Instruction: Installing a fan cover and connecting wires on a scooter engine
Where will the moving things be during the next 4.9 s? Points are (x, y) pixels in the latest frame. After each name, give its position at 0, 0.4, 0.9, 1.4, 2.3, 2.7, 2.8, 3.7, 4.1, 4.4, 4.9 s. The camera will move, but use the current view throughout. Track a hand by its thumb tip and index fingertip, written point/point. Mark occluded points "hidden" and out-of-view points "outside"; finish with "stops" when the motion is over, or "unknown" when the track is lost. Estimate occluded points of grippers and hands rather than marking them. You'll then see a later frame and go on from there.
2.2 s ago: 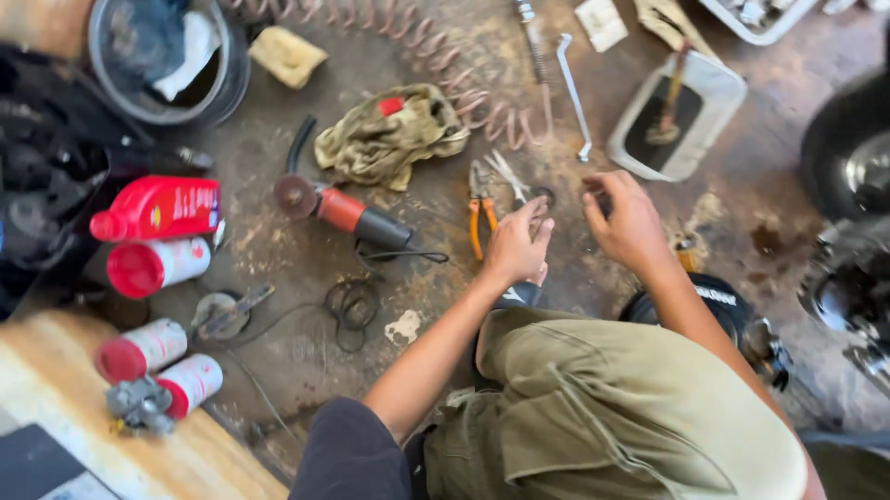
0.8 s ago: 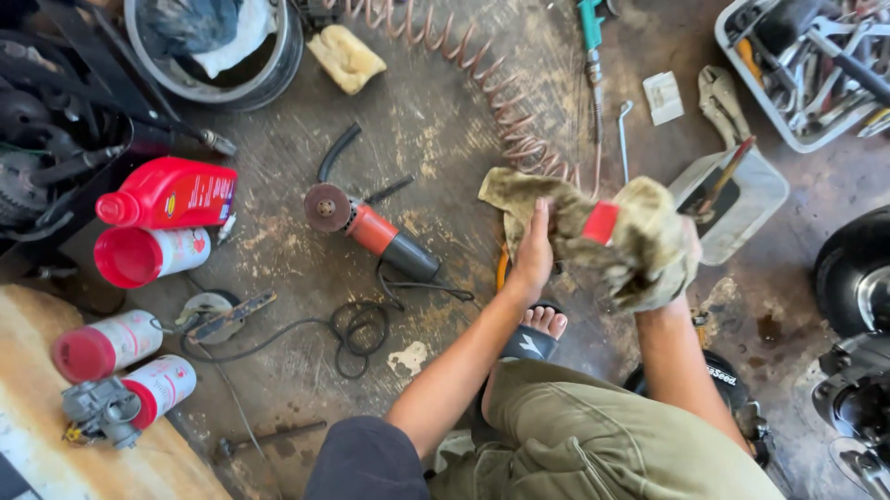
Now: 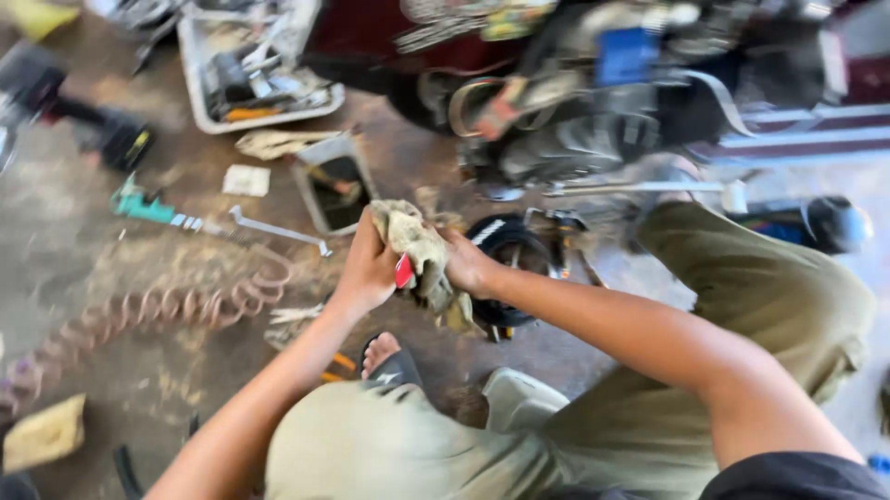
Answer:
dirty olive rag with red label: (420, 257) (629, 261) (820, 280) (886, 243) (771, 233) (760, 239) (770, 237) (668, 190) (528, 218) (488, 247) (436, 218)
black round VespaSeed fan cover: (509, 267) (509, 267) (509, 267) (509, 267) (509, 267) (509, 267) (509, 267) (509, 267) (509, 267) (531, 259) (558, 227)
left hand: (410, 224)/(409, 214) (721, 286)/(747, 189) outside outside unknown
right hand: (426, 226)/(416, 235) (714, 253)/(693, 255) outside outside outside (830, 225)/(833, 227) (826, 216)/(828, 221) (779, 217)/(793, 168) (591, 301)/(584, 281) (530, 316)/(532, 288) (548, 276)/(555, 247)

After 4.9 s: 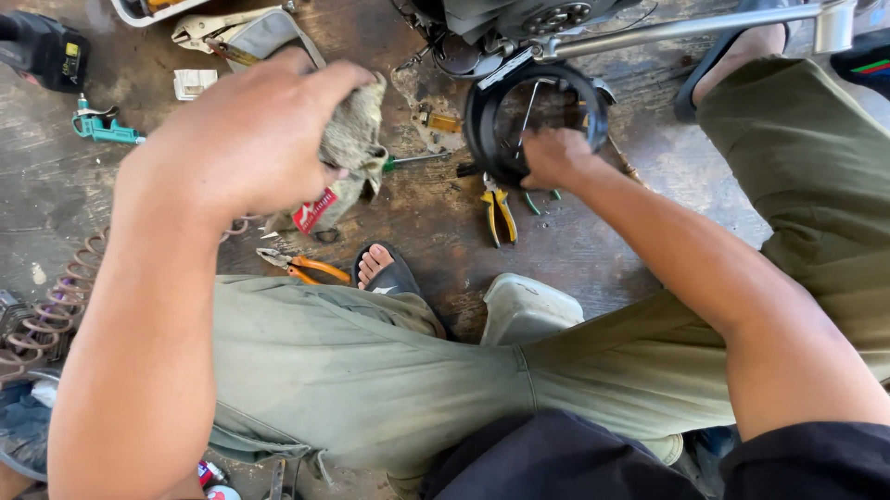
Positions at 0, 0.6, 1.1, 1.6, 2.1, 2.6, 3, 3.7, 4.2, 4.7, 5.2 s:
dirty olive rag with red label: (350, 142) (264, 110) (223, 102) (222, 108) (241, 110) (228, 115) (236, 119) (329, 153) (358, 180) (383, 190) (383, 190)
black round VespaSeed fan cover: (535, 122) (565, 108) (563, 108) (566, 105) (567, 110) (567, 110) (567, 110) (567, 110) (567, 110) (566, 116) (559, 121)
green and black screwdriver: (406, 161) (406, 161) (406, 161) (406, 161) (406, 161) (369, 173) (378, 201) (378, 201) (378, 201) (378, 201) hidden
left hand: (315, 181)/(355, 78) (232, 146)/(242, 29) (200, 131)/(184, 15) (198, 136)/(195, 20) (212, 142)/(227, 28) (195, 158)/(213, 42) (191, 167)/(211, 51) (279, 167)/(309, 118) (403, 157)/(404, 149) (454, 138)/(431, 127) (526, 116)/(494, 131)
right hand: (530, 183)/(540, 146) (552, 165)/(566, 131) (548, 160)/(558, 126) (534, 146)/(550, 117) (511, 148)/(503, 115) (420, 210)/(415, 171) (391, 165)/(390, 152) (480, 145)/(470, 142) (536, 124)/(531, 123) (605, 85)/(615, 80) (598, 104)/(615, 100)

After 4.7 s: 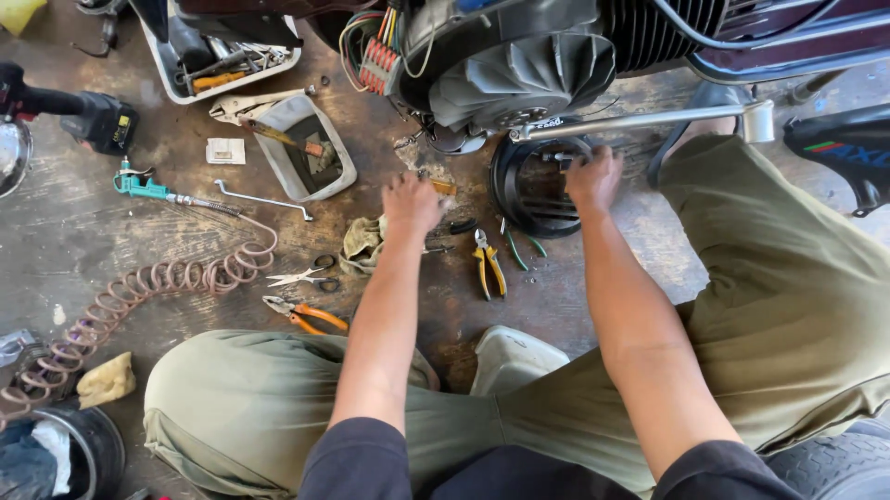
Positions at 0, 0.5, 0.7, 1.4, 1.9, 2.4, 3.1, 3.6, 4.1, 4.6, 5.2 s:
black round VespaSeed fan cover: (547, 183) (540, 187) (542, 186) (525, 238) (513, 208) (517, 119) (502, 75) (499, 70) stops
left hand: (444, 200)/(424, 189) (511, 183)/(483, 193) (513, 185)/(486, 193) (494, 253)/(454, 237) (483, 238)/(433, 209) (467, 176)/(415, 159) (454, 132)/(391, 110) (458, 122)/(398, 104) (456, 121)/(395, 100) (451, 120)/(392, 101) (457, 117)/(395, 94)
right hand: (582, 158)/(590, 154) (578, 173)/(593, 169) (582, 179)/(598, 179) (571, 237)/(592, 213) (565, 216)/(591, 191) (592, 139)/(631, 103) (581, 92)/(623, 47) (588, 87)/(633, 43) (583, 85)/(636, 40) (578, 85)/(630, 43) (576, 87)/(626, 38)

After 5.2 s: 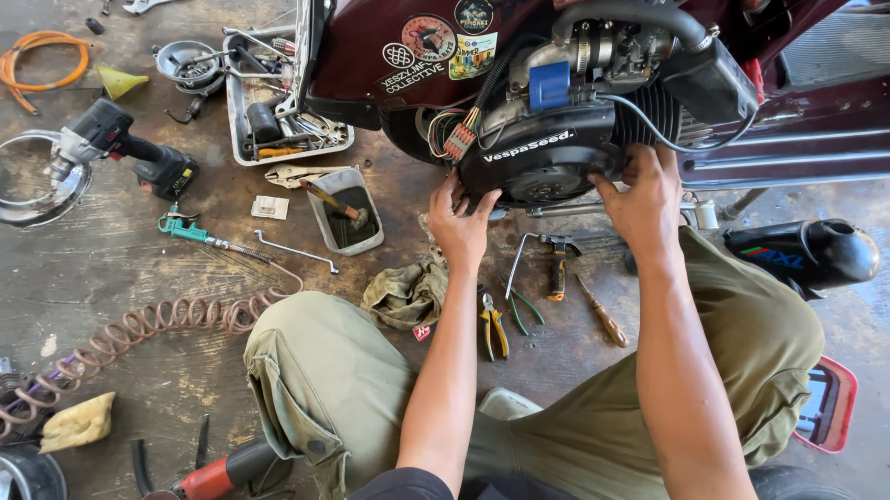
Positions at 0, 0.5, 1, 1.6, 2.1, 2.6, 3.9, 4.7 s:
left hand: (502, 191)/(456, 170) (460, 188)/(447, 171) (441, 178)/(420, 164) (448, 171)/(439, 168) (448, 171)/(442, 170) (448, 173)/(446, 173) (455, 168)/(448, 168) (457, 166)/(452, 168)

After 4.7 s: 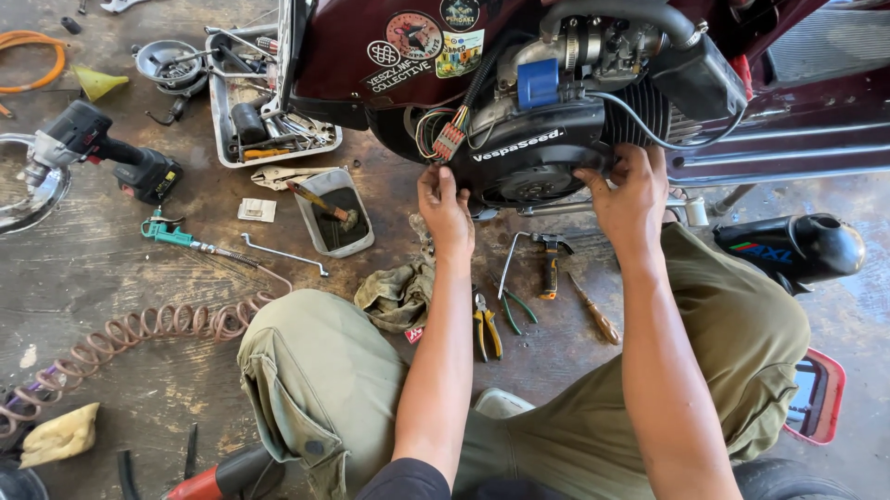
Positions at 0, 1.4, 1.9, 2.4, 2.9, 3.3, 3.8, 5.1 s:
black round VespaSeed fan cover: (533, 158) (550, 157) (544, 156) (548, 152) (544, 149) (518, 147) (524, 145) (527, 149)
small metal screw: hidden hidden hidden hidden hidden (533, 119) (519, 103) (524, 104)
left hand: (445, 167)/(440, 169) (485, 168)/(455, 152) (485, 168)/(457, 152) (489, 166)/(454, 153) (486, 158)/(452, 148) (480, 162)/(449, 154) stops
right hand: (573, 172)/(618, 151) (474, 267)/(470, 258) (477, 279)/(474, 265) (459, 288)/(459, 275) (517, 231)/(518, 217) (529, 120)/(542, 112) (515, 106)/(529, 105) (519, 99)/(530, 106)

